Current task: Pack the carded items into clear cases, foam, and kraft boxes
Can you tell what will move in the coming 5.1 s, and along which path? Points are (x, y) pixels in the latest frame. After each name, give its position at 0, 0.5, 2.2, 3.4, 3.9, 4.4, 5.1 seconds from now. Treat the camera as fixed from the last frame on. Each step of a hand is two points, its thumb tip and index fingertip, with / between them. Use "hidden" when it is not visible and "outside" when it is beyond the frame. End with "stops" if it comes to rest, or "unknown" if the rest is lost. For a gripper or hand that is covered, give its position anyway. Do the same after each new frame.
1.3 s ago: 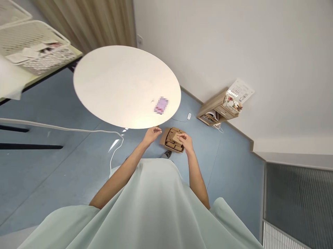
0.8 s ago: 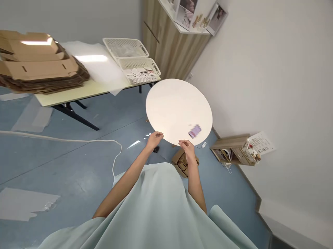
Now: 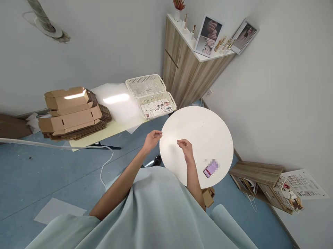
card of pink press-on nails: hidden hidden hidden (190, 134) (184, 127) (183, 127) (180, 128)
left hand: (162, 135)/(161, 134) (162, 117)/(161, 116) (160, 104)/(160, 105) (190, 132)/(193, 134) (184, 127)/(187, 125) (179, 122)/(181, 122) (180, 126)/(182, 125)
right hand: (178, 143)/(179, 142) (177, 136)/(178, 137) (173, 127)/(174, 128) (191, 136)/(188, 138) (181, 130)/(180, 133) (183, 133)/(181, 136) (181, 132)/(179, 134)

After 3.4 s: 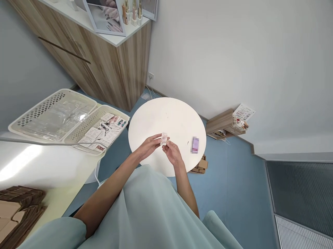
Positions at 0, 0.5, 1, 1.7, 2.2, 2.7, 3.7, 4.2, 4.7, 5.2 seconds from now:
card of pink press-on nails: (164, 139) (152, 137) (150, 138) (147, 141) (150, 138) (155, 139) (159, 139) (164, 142) (166, 142) (172, 141)
left hand: (163, 139)/(167, 136) (155, 139)/(154, 131) (146, 137)/(147, 133) (150, 140)/(150, 135) (150, 139)/(149, 135) (153, 138)/(151, 135) (154, 137)/(152, 134) (165, 150)/(161, 146) (164, 149)/(160, 145) (165, 138)/(162, 135)
right hand: (166, 140)/(164, 142) (154, 142)/(154, 145) (157, 143)/(157, 146) (154, 144)/(155, 146) (157, 143)/(157, 145) (164, 144)/(162, 145) (166, 143)/(165, 145) (168, 135)/(167, 138) (170, 136)/(168, 139) (175, 144)/(173, 147)

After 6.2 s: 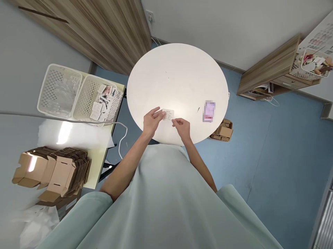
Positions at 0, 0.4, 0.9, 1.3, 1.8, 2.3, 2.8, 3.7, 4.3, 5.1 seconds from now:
card of pink press-on nails: (169, 115) (169, 115) (159, 121) (153, 122) (150, 121) (147, 121) stops
clear hinged plastic case: hidden hidden hidden hidden hidden hidden (64, 107) (48, 105) (116, 107) (163, 121)
left hand: (167, 113)/(162, 107) (168, 115)/(163, 109) (157, 118)/(160, 117) (141, 118)/(148, 121) (102, 113)/(110, 110) (57, 110)/(65, 104) (38, 118)/(44, 112) (43, 117)/(52, 113) (105, 107)/(114, 103) (163, 124)/(161, 113)
right hand: (172, 120)/(172, 122) (173, 119)/(174, 122) (157, 128)/(160, 121) (141, 129)/(142, 115) (138, 123)/(138, 111) (78, 105)/(73, 93) (55, 104)/(60, 101) (48, 101)/(58, 102) (120, 110)/(129, 112) (162, 129)/(168, 123)

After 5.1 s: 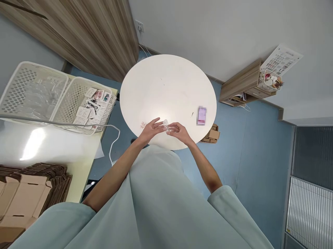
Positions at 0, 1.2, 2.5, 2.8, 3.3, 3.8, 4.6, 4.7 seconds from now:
card of pink press-on nails: (144, 125) hidden (145, 125) (145, 126) (154, 121) (161, 120) (154, 127) (154, 127)
clear hinged plastic case: (165, 125) (162, 127) (121, 127) (111, 130) (128, 122) (156, 120) stops
left hand: (167, 128)/(162, 117) (160, 130)/(159, 121) (116, 131)/(114, 123) (106, 134)/(105, 127) (122, 125)/(123, 116) (150, 122)/(151, 112) stops
right hand: (166, 133)/(169, 127) (167, 129)/(167, 128) (146, 127)/(149, 123) (147, 129)/(150, 124) (158, 122)/(161, 121) (166, 120)/(172, 120) (160, 125)/(161, 123) (160, 124)/(160, 122)

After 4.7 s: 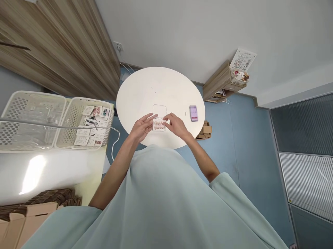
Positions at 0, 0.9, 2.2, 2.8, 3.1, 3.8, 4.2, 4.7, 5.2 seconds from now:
card of pink press-on nails: (159, 125) (158, 124) (156, 123) (152, 126) (144, 129) (140, 131) stops
clear hinged plastic case: (159, 118) (158, 118) (156, 123) (152, 126) (144, 129) (140, 131) stops
left hand: (154, 121)/(154, 113) (153, 120)/(154, 115) (151, 119)/(153, 116) (149, 130)/(146, 128) (143, 133)/(139, 133) (138, 137)/(136, 135) (114, 154)/(114, 152) (70, 165)/(58, 162) (68, 169)/(70, 163)
right hand: (163, 122)/(163, 121) (163, 101)/(165, 109) (161, 126)/(163, 130) (156, 128)/(159, 133) (147, 131)/(151, 135) (146, 134)/(146, 136) (135, 136)/(136, 136) (77, 163)/(77, 162) (73, 169)/(75, 168)

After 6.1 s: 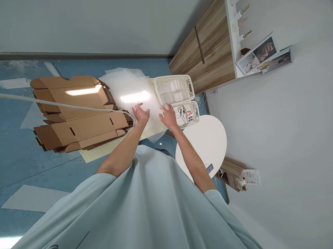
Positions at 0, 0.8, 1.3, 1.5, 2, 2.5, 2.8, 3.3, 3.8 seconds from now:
white foam sheet: hidden (136, 97) (162, 91) (177, 98) (203, 140) (204, 155) (197, 156) (194, 155) (193, 154)
right hand: (160, 113)/(159, 108) (163, 110)/(162, 105) (174, 102)/(172, 97) (184, 112)/(183, 106) (210, 146)/(206, 146) (212, 166)/(204, 161) (199, 165)/(196, 166) stops

